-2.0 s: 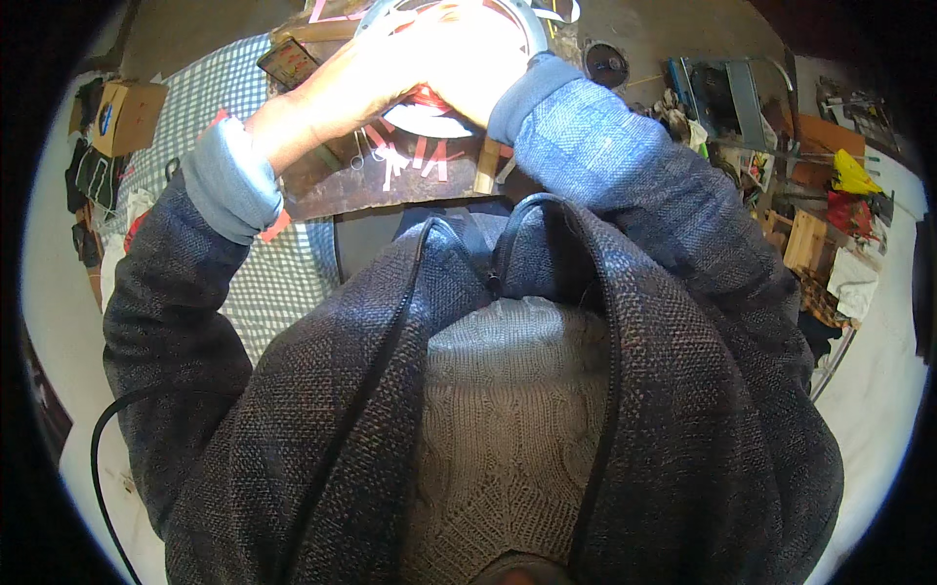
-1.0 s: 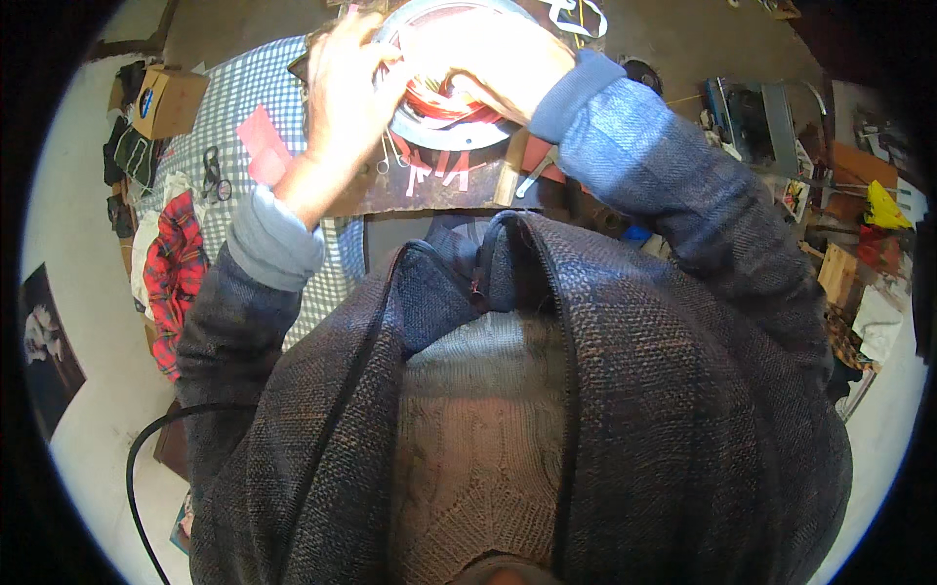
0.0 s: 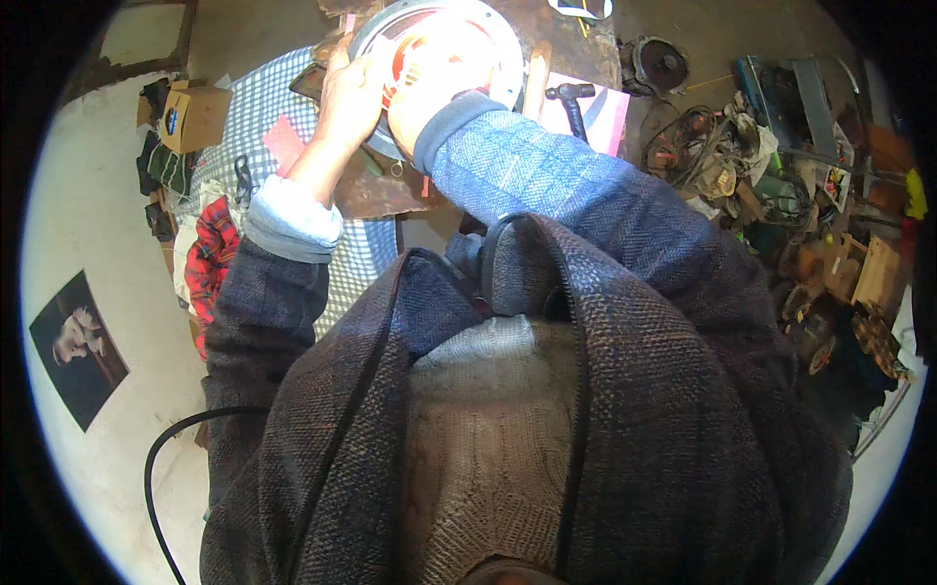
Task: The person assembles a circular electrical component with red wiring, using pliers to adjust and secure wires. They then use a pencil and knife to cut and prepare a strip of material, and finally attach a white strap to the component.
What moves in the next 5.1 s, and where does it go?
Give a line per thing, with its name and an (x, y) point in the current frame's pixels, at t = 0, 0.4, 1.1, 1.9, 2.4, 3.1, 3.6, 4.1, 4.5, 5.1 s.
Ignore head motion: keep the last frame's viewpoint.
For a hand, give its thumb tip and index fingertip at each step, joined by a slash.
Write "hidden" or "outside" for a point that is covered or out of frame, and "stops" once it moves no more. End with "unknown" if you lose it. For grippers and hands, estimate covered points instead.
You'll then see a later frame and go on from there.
round motor stator with red windings: (436, 70) (432, 81) (440, 87) (444, 82) (444, 82) (446, 71) (464, 67) stops
long metal scissors: (388, 165) (388, 165) (388, 165) (388, 165) (406, 178) (495, 246) (550, 122) (539, 111) (525, 119) (523, 127)
left hand: (381, 55)/(386, 56) (397, 75)/(383, 50) (398, 66)/(387, 43) (289, 227)/(279, 204) (325, 215)/(316, 179) (367, 31)/(364, 12) (474, 16)/outside (478, 22)/outside (466, 28)/(482, 5) (465, 22)/outside
right hand: (396, 119)/(400, 91) (475, 50)/(472, 31) (505, 226)/(508, 222) (433, 195)/(434, 185) (430, 228)/(436, 205) (539, 276)/(532, 269) (624, 184)/(648, 146) (612, 162)/(624, 105) (601, 166)/(592, 95) (594, 168)/(581, 97)

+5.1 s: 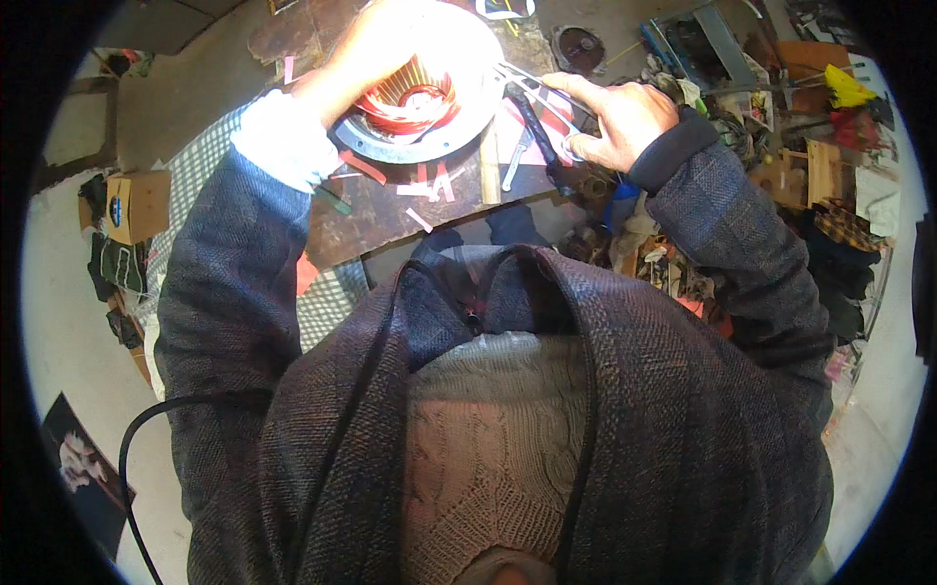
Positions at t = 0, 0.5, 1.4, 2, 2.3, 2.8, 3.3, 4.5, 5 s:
long metal scissors: (539, 94) (542, 88) (527, 50) (509, 20) (491, 7) (474, 9) (421, 10) hidden outside
left hand: (433, 27)/outside (430, 29)/(431, 1) (400, 40)/(398, 14) (403, 45)/(399, 22) (381, 65)/(369, 52) (381, 67)/(367, 43) (397, 39)/(375, 24) (356, 113)/(341, 111) (352, 86)/(345, 73)
right hand: (581, 133)/(555, 75) (576, 127)/(551, 74) (578, 60)/(537, 31) (572, 18)/outside outside outside outside outside (454, 2)/outside

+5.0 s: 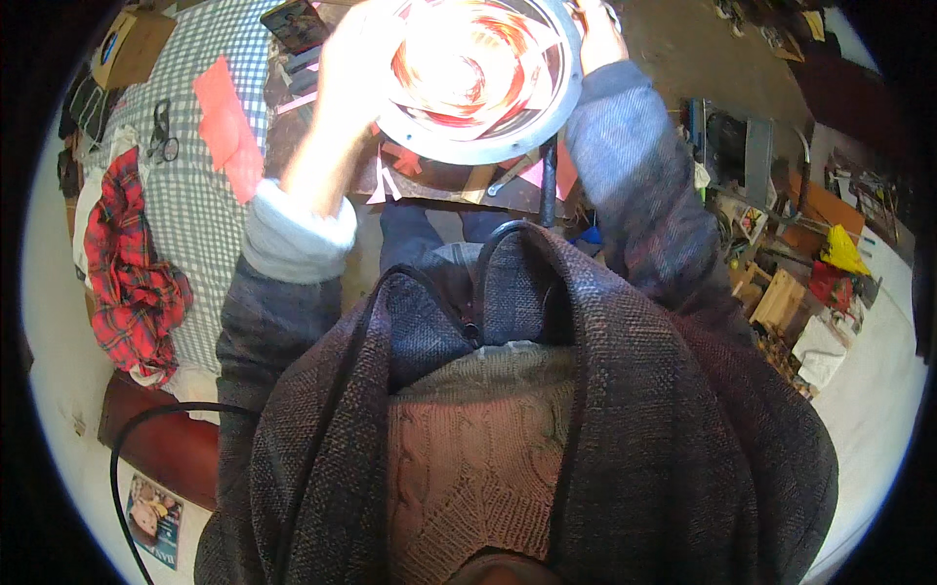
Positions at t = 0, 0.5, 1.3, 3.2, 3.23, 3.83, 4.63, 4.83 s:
long metal scissors: (609, 15) (682, 108) (584, 195) (599, 114) (600, 111) (612, 60) hidden hidden
left hand: (408, 26)/(407, 7) outside (542, 54)/(584, 46) (520, 30)/outside (517, 25)/outside (509, 13)/outside (528, 11)/outside (525, 19)/outside
right hand: (570, 1)/outside (635, 128)/(620, 114) (594, 268)/(639, 241) (627, 160)/(620, 105) (631, 156)/(621, 102) (664, 81)/(649, 61) (551, 118)/(537, 90) (601, 97)/(584, 57)

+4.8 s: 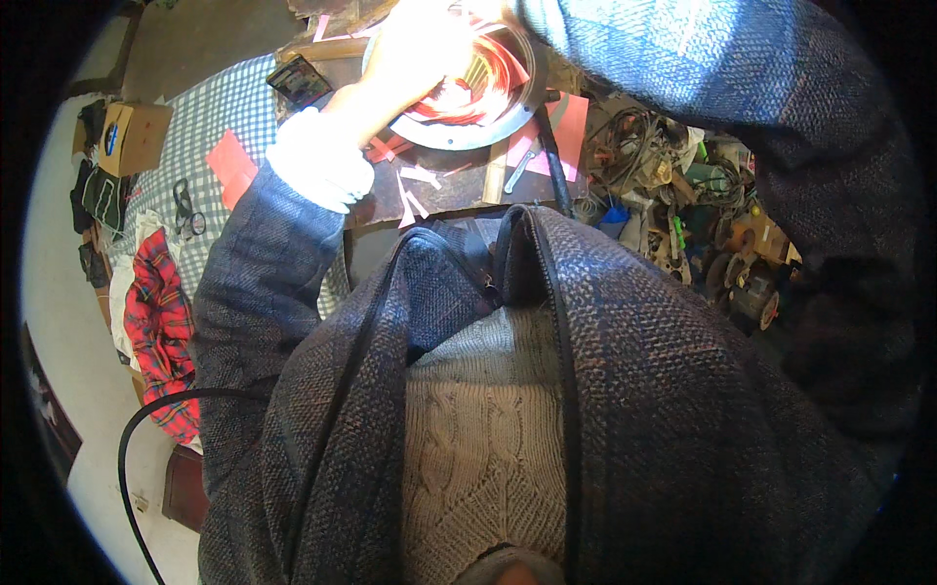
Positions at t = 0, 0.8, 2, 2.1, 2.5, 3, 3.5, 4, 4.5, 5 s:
round motor stator with red windings: (457, 70) (450, 73) (474, 63) stops
long metal scissors: hidden (563, 4) (600, 148) (603, 150) (602, 132) (584, 130) (577, 103) (582, 60) (567, 16) hidden
left hand: (485, 24)/(485, 8) (389, 79)/(372, 73) (539, 45)/(554, 37) (539, 50)/(558, 45) (524, 38)/(534, 25) (471, 13)/outside (473, 23)/outside (470, 24)/outside (467, 19)/outside (495, 11)/outside
right hand: (545, 46)/(528, 28) outside (622, 217)/(642, 195) (625, 214)/(647, 190) (627, 191)/(652, 161) (607, 180)/(623, 153) (599, 151)/(597, 97) (628, 86)/(596, 47) (609, 13)/(592, 3) (586, 42)/(563, 21)

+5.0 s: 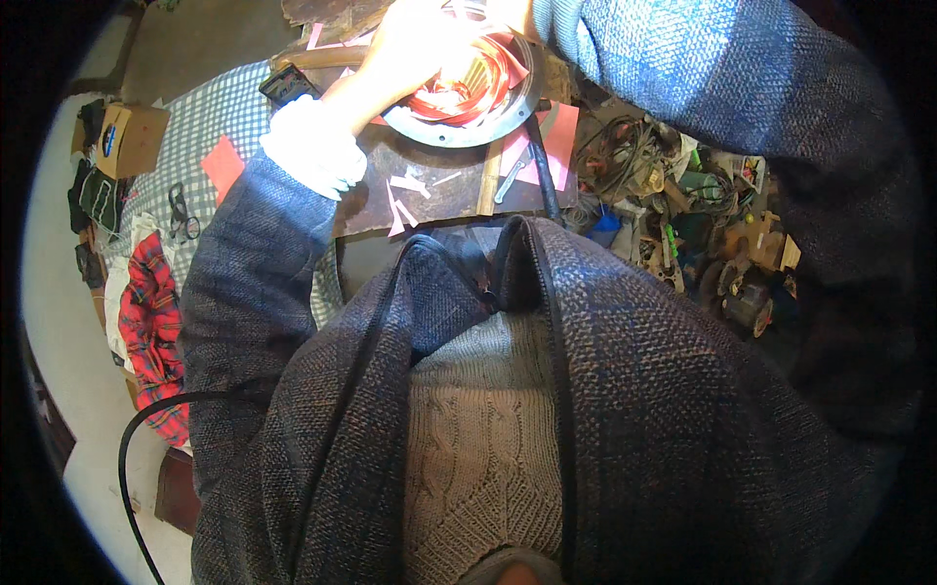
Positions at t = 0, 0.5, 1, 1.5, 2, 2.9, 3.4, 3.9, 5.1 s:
long metal scissors: hidden hidden hidden (562, 20) (625, 65) (555, 149) (549, 154) (557, 131) (575, 44)
left hand: (479, 22)/(486, 7) (459, 22)/(452, 6) (392, 78)/(370, 71) (392, 67)/(380, 67) (462, 7)/outside (520, 50)/(538, 45) (510, 32)/(530, 26) (519, 27)/(523, 19) (504, 22)/(497, 7)
right hand: (567, 52)/(545, 30) (593, 69)/(570, 38) (535, 0)/(523, 4) outside (585, 96)/(596, 82) (566, 219)/(600, 200) (546, 209)/(575, 160) (580, 182)/(585, 132) (621, 60)/(617, 49)

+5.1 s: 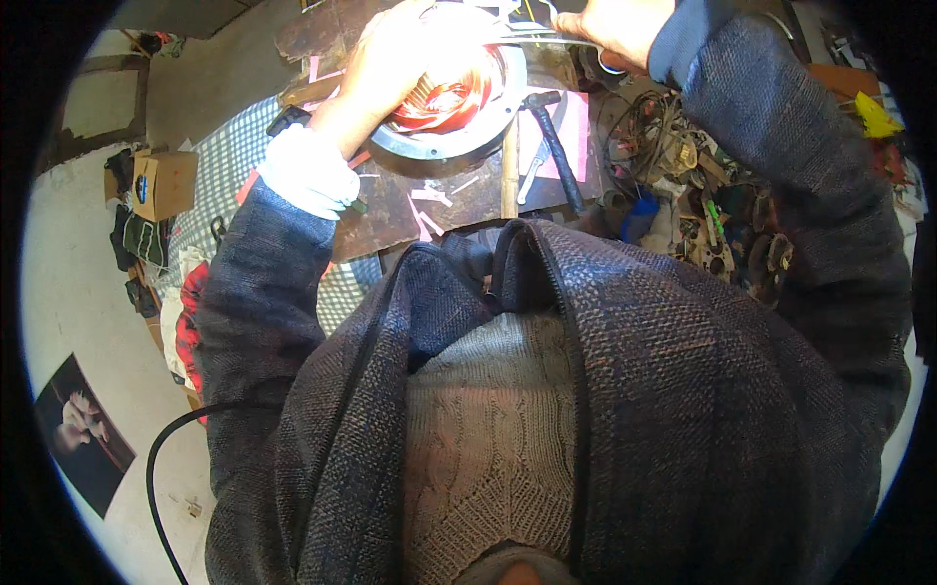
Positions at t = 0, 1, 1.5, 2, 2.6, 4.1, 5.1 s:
long metal scissors: (539, 37) outside outside (561, 6) (590, 40) (547, 147) (562, 110)
left hand: (460, 32)/(455, 17) (453, 33)/(460, 17) (347, 55)/(307, 50) (373, 91)/(366, 88) (406, 29)/(402, 18) (482, 42)/(486, 36) (481, 31)/(482, 28)
right hand: (591, 42)/(586, 30) (535, 17)/outside outside outside (569, 58)/(556, 65) (571, 208)/(585, 164) (595, 154)/(574, 98)

